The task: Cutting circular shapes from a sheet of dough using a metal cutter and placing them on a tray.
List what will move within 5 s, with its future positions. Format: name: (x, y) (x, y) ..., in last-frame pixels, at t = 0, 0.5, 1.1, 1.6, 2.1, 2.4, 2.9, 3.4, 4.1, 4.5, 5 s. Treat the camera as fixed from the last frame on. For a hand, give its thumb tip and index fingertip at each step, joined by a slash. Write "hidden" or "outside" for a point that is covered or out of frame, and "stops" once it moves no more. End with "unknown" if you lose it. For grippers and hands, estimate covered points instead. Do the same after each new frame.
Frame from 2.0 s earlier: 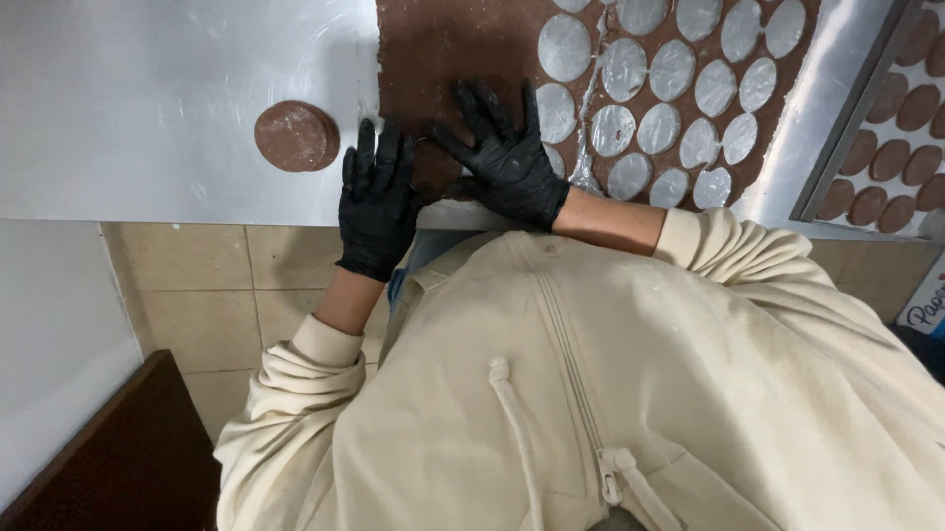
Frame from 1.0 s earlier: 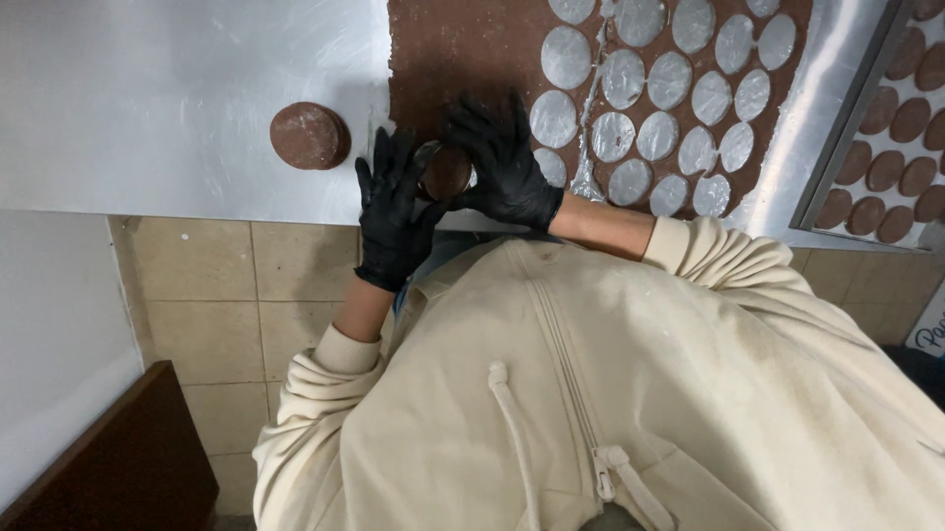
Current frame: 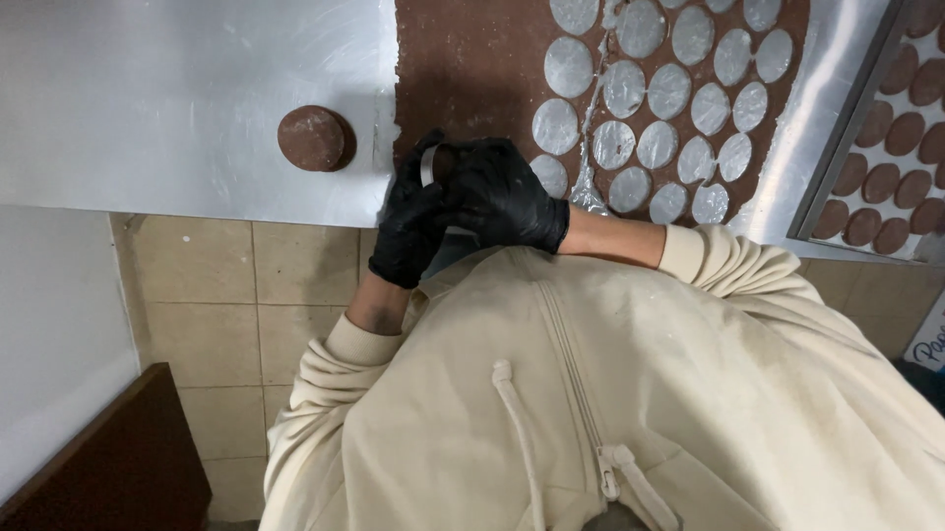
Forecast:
round metal ring cutter: (442, 167) (447, 163) (491, 108) (498, 119) (501, 119) (499, 118) (504, 118) (506, 117) hidden hidden (502, 124)
brown dough disc: (444, 167) (419, 169) (302, 128) (307, 128) (318, 129) stops
left hand: (450, 188)/(438, 135) (449, 189)/(435, 144) (320, 135)/(284, 85) (313, 140)/(271, 100) (480, 176)/(465, 118) (476, 171)/(469, 116) (475, 173)/(472, 124) (478, 170)/(466, 122) (411, 171)/(407, 130) (408, 173)/(399, 138) (429, 167)/(418, 127)
right hand: (441, 216)/(448, 192) (459, 201)/(447, 171) (495, 150)/(501, 135) (514, 145)/(515, 132) (523, 131)/(534, 84) (519, 130)/(530, 82) (505, 150)/(516, 83) (503, 151)/(517, 79) (469, 100)/(462, 44) (452, 130)/(462, 51) (485, 111)/(483, 36)

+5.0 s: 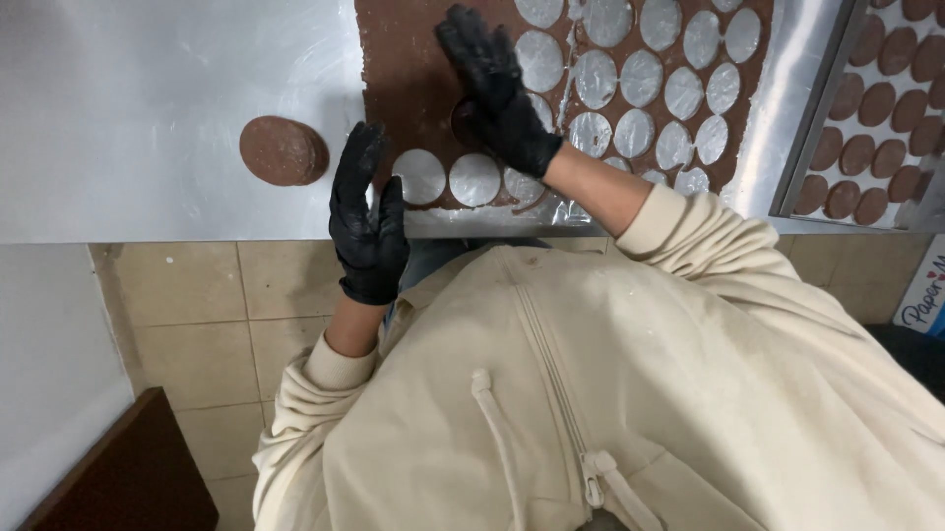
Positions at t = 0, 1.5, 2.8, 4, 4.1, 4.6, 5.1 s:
round metal ring cutter: (475, 121) (478, 114) (453, 155) (477, 89) (465, 93) (418, 105) (419, 104)
brown dough disc: hidden (481, 115) (457, 156) (259, 147) (259, 149) (270, 140) (276, 151)
left hand: (396, 176)/(379, 137) (453, 139)/(439, 97) (470, 161)/(453, 115) (272, 143)/(230, 100) (266, 144)/(209, 101) (262, 140)/(211, 107) (350, 141)/(306, 92)
right hand: (457, 108)/(447, 32) (464, 135)/(467, 81) (450, 203)/(458, 159) (499, 124)/(485, 120) (485, 124)/(469, 118) (433, 126)/(439, 119) (461, 114)/(447, 79)

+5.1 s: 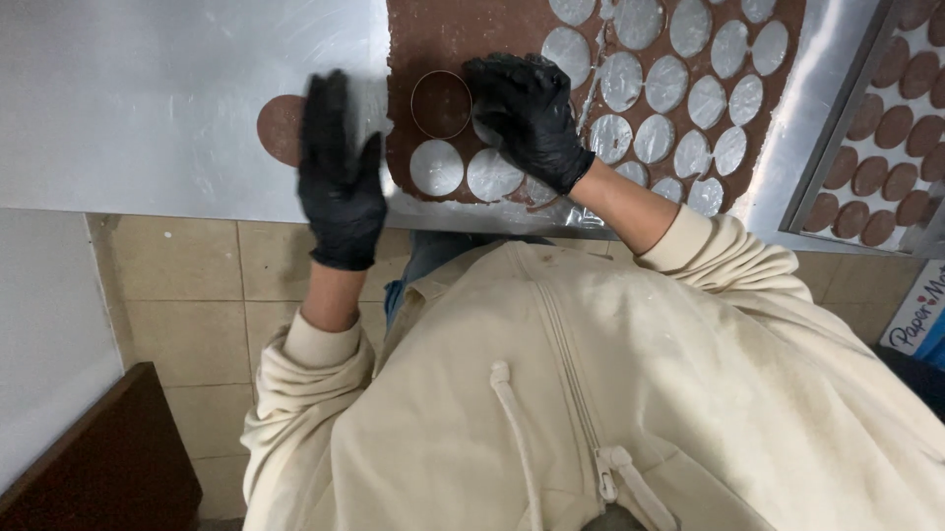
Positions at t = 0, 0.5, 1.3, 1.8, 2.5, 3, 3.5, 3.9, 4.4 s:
round metal ring cutter: (442, 105) (441, 107) (445, 107) (441, 115) (440, 121) (450, 149) (440, 158) (439, 159) (505, 79)
brown dough disc: hidden (444, 111) (444, 111) (444, 111) (442, 124) (454, 153) (447, 159) (445, 158) (302, 146)
left hand: (373, 137)/(335, 86) (427, 127)/(418, 78) (426, 124)/(416, 72) (410, 140)/(409, 89) (417, 153)/(411, 109) (466, 177)/(434, 116) (447, 167)/(438, 115) (444, 175)/(438, 122) (307, 141)/(273, 89)
right hand: (481, 117)/(471, 82) (469, 97)/(460, 60) (475, 92)/(461, 55) (454, 120)/(452, 65) (432, 137)/(435, 80) (439, 181)/(446, 103) (435, 210)/(440, 169) (440, 206)/(441, 161) (517, 121)/(511, 112)

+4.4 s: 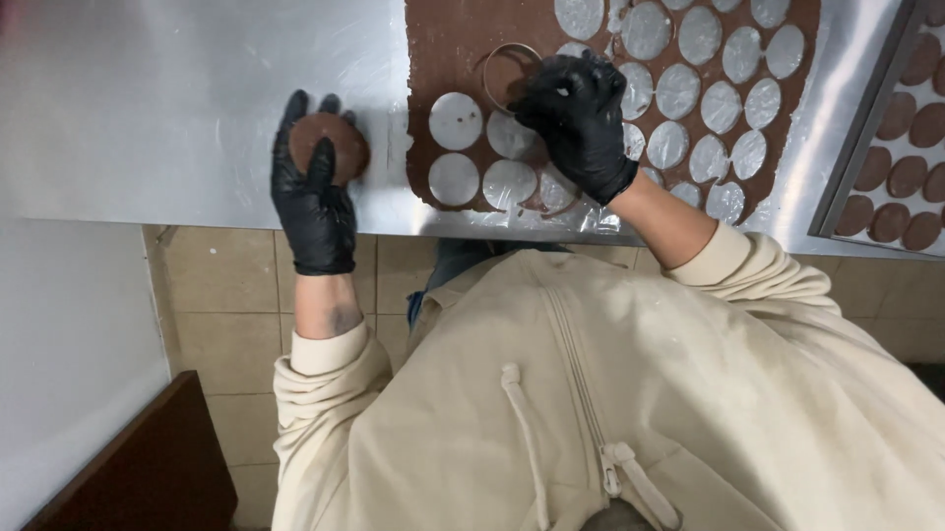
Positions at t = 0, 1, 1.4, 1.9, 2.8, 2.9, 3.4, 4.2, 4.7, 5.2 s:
round metal ring cutter: (514, 78) (522, 78) (518, 77) (519, 77) hidden hidden hidden (510, 87) (510, 81) (487, 143)
brown dough disc: hidden hidden hidden hidden hidden hidden hidden (509, 89) (509, 81) (487, 144)
left hand: (331, 144)/(300, 98) (437, 167)/(422, 121) (483, 145)/(479, 88) (472, 144)/(473, 88) (394, 198)/(378, 152) (394, 197)/(378, 152) (401, 189)/(398, 150) (445, 193)/(448, 159) (449, 187)/(445, 155) (468, 137)/(489, 109)
right hand: (528, 118)/(521, 110) (548, 114)/(559, 55) (537, 101)/(552, 58) (544, 102)/(556, 55) (465, 57)/outside (464, 60)/outside (465, 66)/outside (506, 125)/(500, 43) (508, 112)/(500, 40) (489, 175)/(476, 102)

